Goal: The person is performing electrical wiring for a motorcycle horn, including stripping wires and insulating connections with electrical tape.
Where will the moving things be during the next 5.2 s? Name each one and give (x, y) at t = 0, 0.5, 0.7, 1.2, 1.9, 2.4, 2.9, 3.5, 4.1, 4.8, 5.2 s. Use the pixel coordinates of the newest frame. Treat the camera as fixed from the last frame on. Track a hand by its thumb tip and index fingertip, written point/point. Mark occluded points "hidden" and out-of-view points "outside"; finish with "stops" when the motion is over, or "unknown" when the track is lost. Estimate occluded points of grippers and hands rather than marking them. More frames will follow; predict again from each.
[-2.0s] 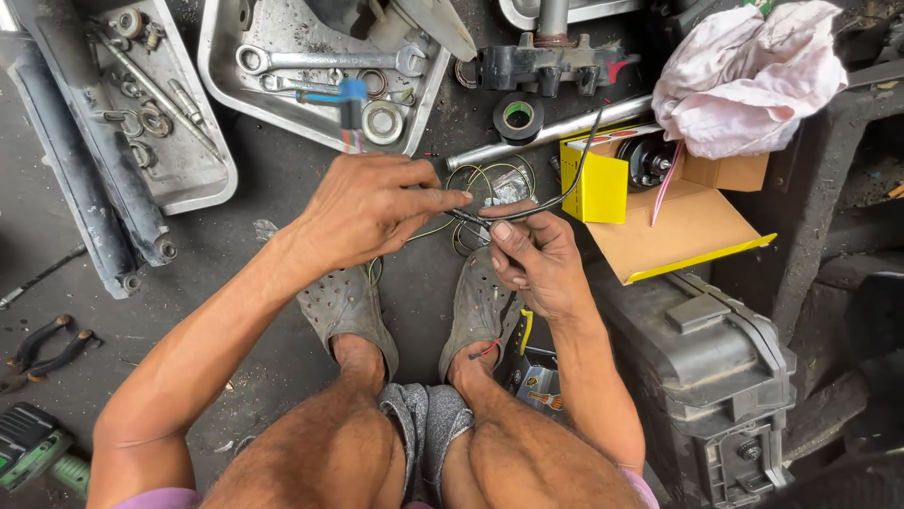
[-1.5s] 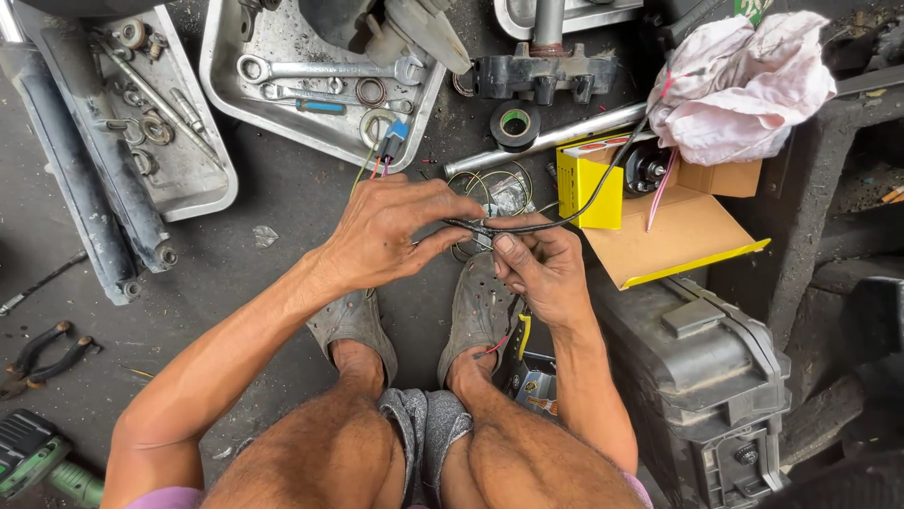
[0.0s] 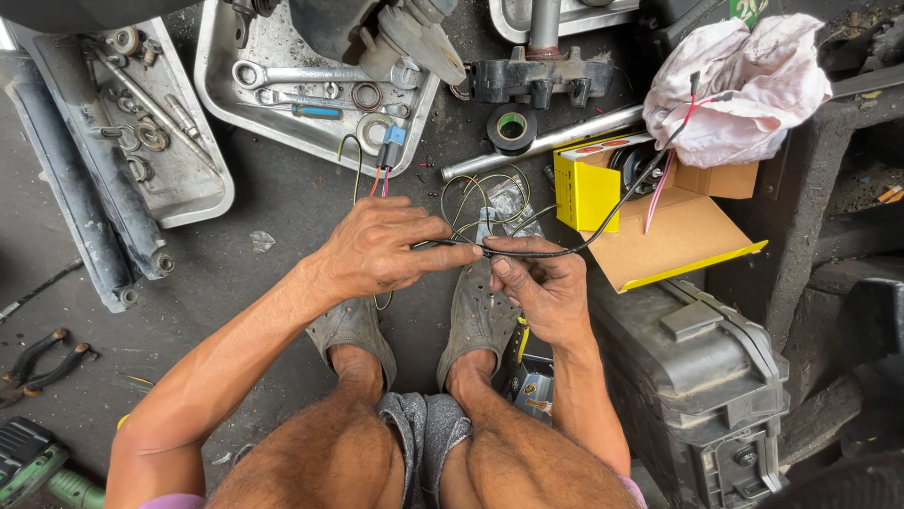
wiring harness with blue relay: (483, 249) (477, 250) (480, 244) (500, 211) (476, 214) (490, 206) (461, 221) (429, 229) (460, 197) (455, 168) (437, 186)
left hand: (447, 257)/(475, 253) (463, 249)/(469, 237) (469, 247)/(465, 234) (419, 203)/(435, 187) (390, 139)/(374, 104) (323, 161)/(314, 132) (453, 244)/(454, 221) (418, 197)/(418, 156) (421, 193)/(402, 186) (428, 176)/(430, 175) (422, 197)/(427, 190)
right hand: (498, 261)/(488, 243) (492, 264)/(484, 248) (493, 255)/(486, 237) (540, 226)/(526, 209) (488, 220)/(475, 212) (519, 222)/(513, 209) (466, 236)/(463, 215) (417, 323)/(446, 245) (494, 196)/(489, 189) (512, 162)/(541, 139) (505, 346)/(550, 293)

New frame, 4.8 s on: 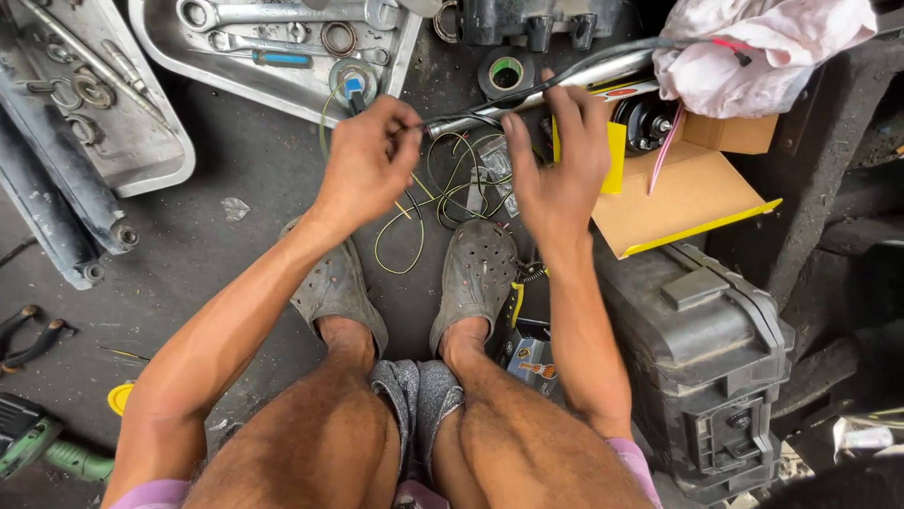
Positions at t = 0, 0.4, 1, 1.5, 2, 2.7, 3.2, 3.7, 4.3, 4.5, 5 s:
wiring harness with blue relay: (445, 122) (425, 142) (429, 163) (433, 164) (432, 167) (432, 167) (429, 167) (437, 184) (443, 178) (441, 182) (440, 186)
yellow and black handled pliers: (523, 286) (523, 286) (441, 214) (447, 204) (447, 203) (447, 205) (446, 204) (454, 213) (460, 214) (455, 215) (467, 218)
left hand: (415, 132)/(417, 130) (409, 155)/(415, 146) (415, 184)/(414, 176) (419, 187)/(419, 181) (421, 188)/(421, 182) (424, 187)/(426, 183) (435, 193)/(425, 198) (449, 203)/(406, 231) (452, 198)/(411, 228) (434, 185)/(424, 222) (420, 171)/(428, 208)
right hand: (511, 115)/(543, 87) (501, 310)/(548, 255) (434, 231)/(428, 189) (437, 220)/(430, 195) (439, 219)/(432, 199) (445, 225)/(435, 204) (445, 215)/(432, 192) (441, 233)/(436, 229) (440, 231)/(438, 230) (435, 243)/(435, 247) (451, 239)/(448, 211)

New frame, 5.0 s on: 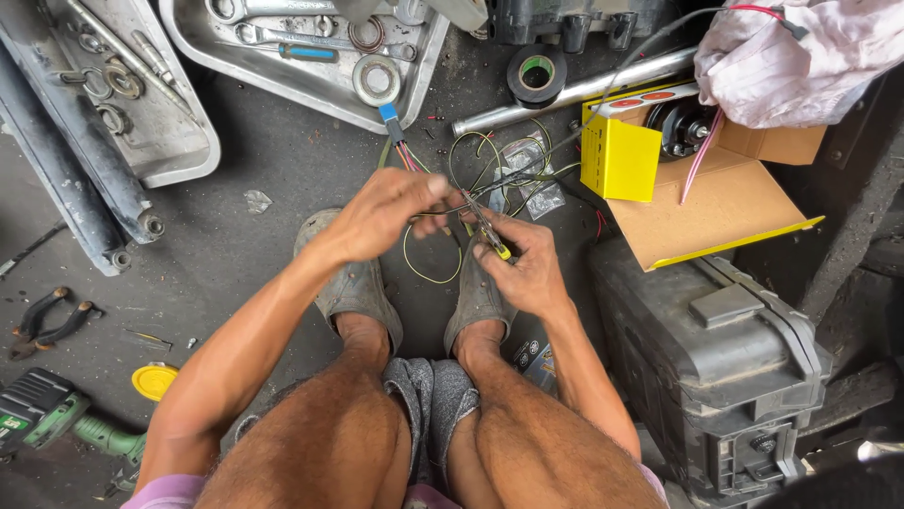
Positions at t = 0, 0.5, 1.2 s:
wiring harness with blue relay: (460, 195) (480, 188) (477, 191)
left hand: (440, 181)/(447, 216) (496, 193)/(495, 206) (498, 188)/(494, 208)
right hand: (469, 247)/(467, 219) (487, 254)/(479, 228) (483, 263)/(471, 250)

